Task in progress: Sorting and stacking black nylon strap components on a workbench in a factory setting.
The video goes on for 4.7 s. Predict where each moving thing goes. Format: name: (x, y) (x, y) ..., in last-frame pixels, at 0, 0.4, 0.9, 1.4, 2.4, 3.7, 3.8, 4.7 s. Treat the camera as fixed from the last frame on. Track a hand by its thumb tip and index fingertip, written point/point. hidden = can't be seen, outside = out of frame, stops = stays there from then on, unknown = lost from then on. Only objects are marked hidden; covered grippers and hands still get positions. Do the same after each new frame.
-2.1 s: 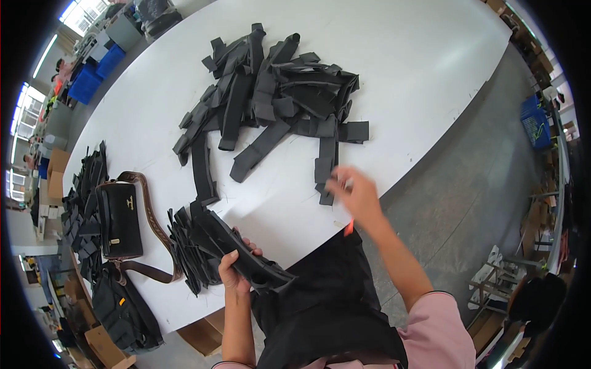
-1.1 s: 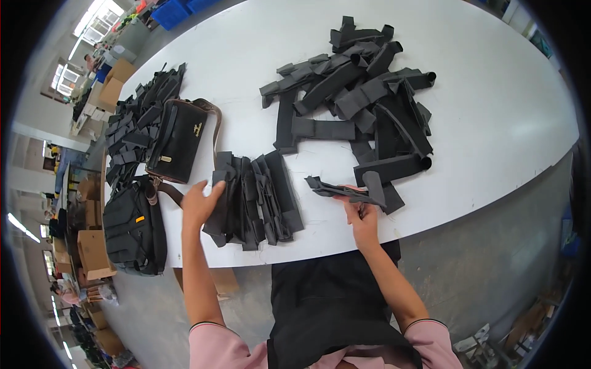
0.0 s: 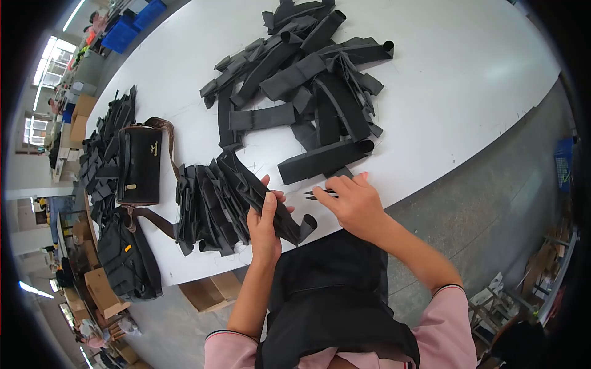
thread snips with orange cord: (321, 195) (333, 181) (450, 61) (321, 185) (313, 200) (364, 199) (355, 189) (365, 194)
bundle of black nylon straps: hidden hidden hidden (286, 185) (266, 195) (300, 180) (301, 180) (235, 213)
black nylon strap: (263, 198) (255, 201) (238, 167) hidden hidden hidden hidden hidden
black nylon strap: (325, 161) (325, 161) (429, 39) (289, 168) hidden hidden hidden hidden
left hand: (270, 193)/(266, 179) (254, 199)/(257, 185) (251, 172)/(251, 138) (301, 189)/(306, 178) (286, 212)/(282, 190) (320, 188)/(316, 173) (321, 189)/(314, 172) (257, 242)/(244, 191)
right hand: (331, 200)/(323, 190) (333, 180)/(325, 160) (424, 52)/(430, 38) (305, 201)/(306, 185) (324, 206)/(319, 199) (369, 205)/(370, 192) (360, 199)/(360, 187) (355, 204)/(365, 177)

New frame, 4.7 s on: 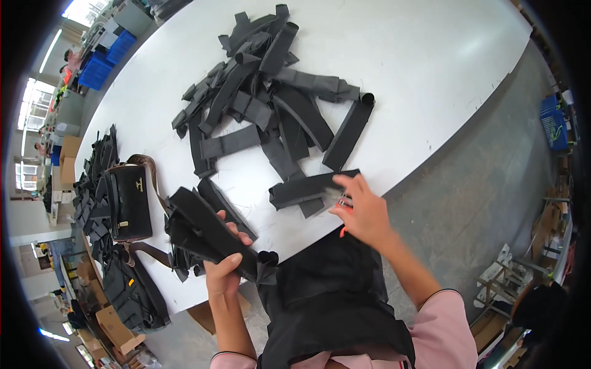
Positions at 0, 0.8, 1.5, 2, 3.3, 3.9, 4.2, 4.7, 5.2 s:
thread snips with orange cord: (342, 198) (336, 223) (333, 251) (333, 258) (342, 146) (326, 166) (316, 178) (329, 177) (307, 184)
bundle of black nylon straps: (217, 235) (256, 234) (280, 230) (289, 253) (240, 236) (262, 178) (245, 173) (257, 177) (254, 179)
black nylon strap: (309, 188) (311, 218) (308, 240) hidden hidden hidden hidden hidden hidden
black nylon strap: (349, 132) (349, 132) (349, 132) (349, 132) (337, 164) (302, 183) (293, 175) (274, 156) (269, 158)
left hand: (241, 260)/(224, 214) (244, 222)/(271, 208) (290, 243)/(300, 238) (299, 260)/(298, 243) (255, 258)/(251, 226) (292, 192)/(268, 171) (280, 199)/(254, 169) (270, 173)/(261, 163) (266, 175)/(258, 166)
right hand: (334, 210)/(339, 181) (340, 213)/(325, 203) (339, 238)/(328, 225) (342, 252)/(326, 239) (355, 156)/(340, 145) (299, 201)/(308, 198) (300, 191)/(305, 189) (325, 187)/(326, 171) (320, 191)/(316, 188)

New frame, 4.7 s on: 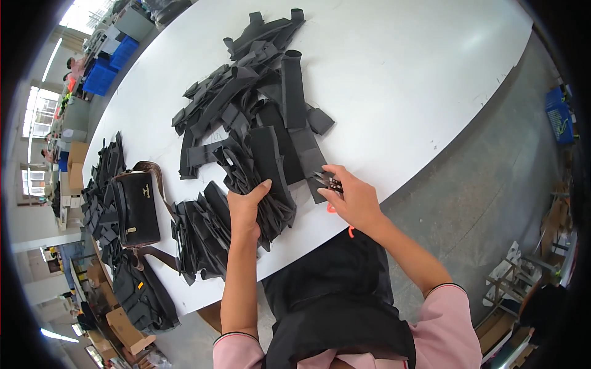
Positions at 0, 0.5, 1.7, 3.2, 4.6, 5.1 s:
thread snips with orange cord: (329, 183) (307, 191) (348, 188) (331, 226) (329, 194) (359, 208)
bundle of black nylon straps: (257, 184) (254, 187) (170, 255) (182, 246) stops
black nylon strap: (311, 161) (311, 161) (311, 161) (284, 263) (220, 223) hidden
left hand: (268, 181)/(260, 171) (265, 183)/(257, 174) (174, 250)/(171, 237) (280, 249)/(285, 240) (242, 223)/(242, 213) (288, 231)/(275, 205)
right hand: (324, 193)/(326, 176) (320, 197)/(315, 195) (346, 191)/(347, 178) (320, 222)/(308, 213) (317, 205)/(319, 187) (348, 214)/(345, 199)

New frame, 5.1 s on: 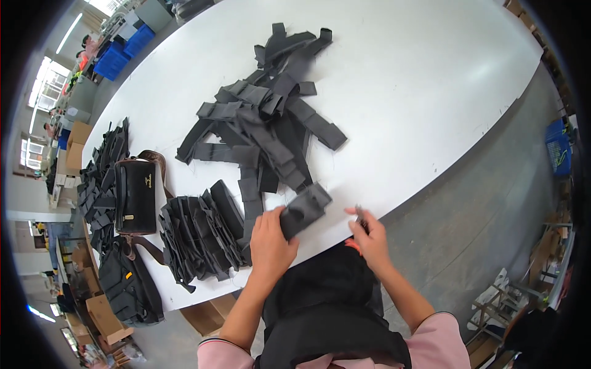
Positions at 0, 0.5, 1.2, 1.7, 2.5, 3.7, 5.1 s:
thread snips with orange cord: (361, 220) (279, 230) (258, 228) (281, 181) (468, 24) (296, 210) (259, 260)
bundle of black nylon straps: (300, 214) (249, 261) (249, 265) (222, 214) (336, 39) (259, 242) (231, 277)
left hand: (291, 235)/(282, 208) (268, 269)/(263, 248) (259, 271)/(256, 248) (233, 220)/(225, 196) outside (255, 241)/(263, 221) (235, 289)/(236, 260)
right hand: (351, 224)/(348, 210) (294, 230)/(284, 225) (278, 233)/(265, 223) (271, 190)/(275, 180) (407, 7)/outside (301, 217)/(300, 200) (272, 261)/(267, 258)

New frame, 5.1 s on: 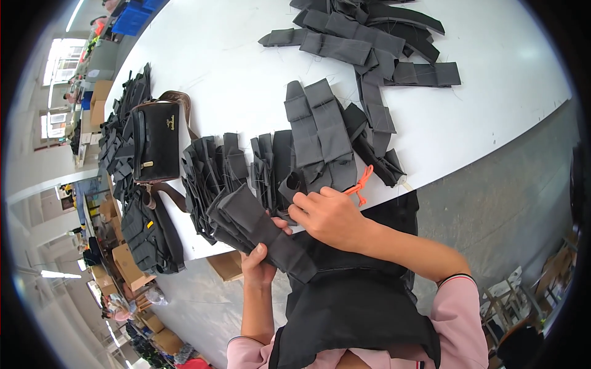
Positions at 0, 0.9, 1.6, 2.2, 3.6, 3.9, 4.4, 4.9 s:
thread snips with orange cord: (294, 214) (346, 203) (318, 160) outside (397, 120) (456, 136) (373, 220) (365, 213)
bundle of black nylon straps: (259, 232) (236, 239) (227, 254) (281, 149) (315, 208) (353, 168) (289, 231) (286, 216)
black nylon strap: (305, 129) (305, 129) (305, 129) outside (378, 155) (416, 146) (334, 198) hidden
left hand: (263, 247)/(266, 211) (236, 263)/(247, 204) (239, 289)/(244, 226) (289, 146)/(288, 106) (343, 226)/(340, 198) (370, 185)/(361, 165) (299, 224)/(300, 212) (300, 220)/(293, 213)
right hand: (308, 216)/(303, 212) (350, 211)/(352, 198) (312, 175)/(315, 152) outside (408, 125)/(397, 111) (447, 153)/(457, 148) (359, 229)/(352, 225) (355, 217)/(350, 207)

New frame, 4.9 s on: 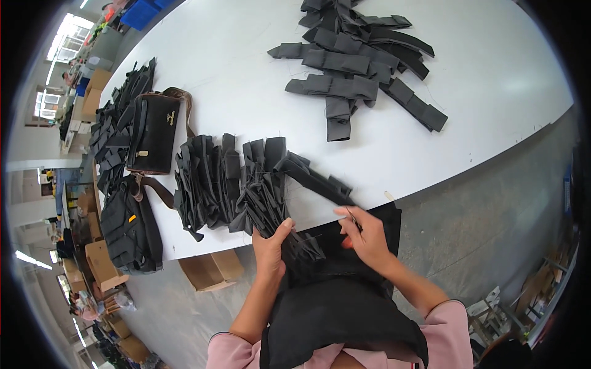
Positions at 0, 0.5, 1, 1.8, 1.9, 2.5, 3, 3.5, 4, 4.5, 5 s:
thread snips with orange cord: (351, 218) (305, 197) (290, 183) (290, 193) (290, 194) (300, 206) (311, 195) (307, 222) (317, 219) (325, 218) (392, 151)
bundle of black nylon straps: (275, 217) (272, 228) (270, 229) (269, 229) (269, 229) (264, 232) (262, 233) (237, 235) (210, 187) stops
black nylon strap: (316, 180) (316, 180) (316, 180) (316, 180) (316, 180) (316, 180) (316, 180) (316, 180) (316, 180) (316, 180) (344, 148)
black nylon strap: hidden hidden hidden hidden hidden hidden hidden (289, 211) (297, 209) (267, 224) (292, 231)
left hand: (289, 221)/(282, 216) (279, 225)/(279, 215) (279, 228)/(278, 217) (278, 231)/(276, 218) (279, 232)/(276, 218) (267, 231)/(267, 215) (268, 235)/(268, 218) (241, 230)/(244, 211) (197, 191)/(230, 176) (278, 227)/(276, 210) (294, 218)/(303, 203)
right hand: (342, 220)/(337, 212) (312, 205)/(309, 190) (305, 192)/(299, 182) (305, 200)/(298, 191) (304, 200)/(295, 191) (304, 214)/(302, 198) (306, 209)/(307, 190) (297, 241)/(293, 226) (308, 232)/(299, 225) (315, 227)/(312, 222) (374, 154)/(381, 149)

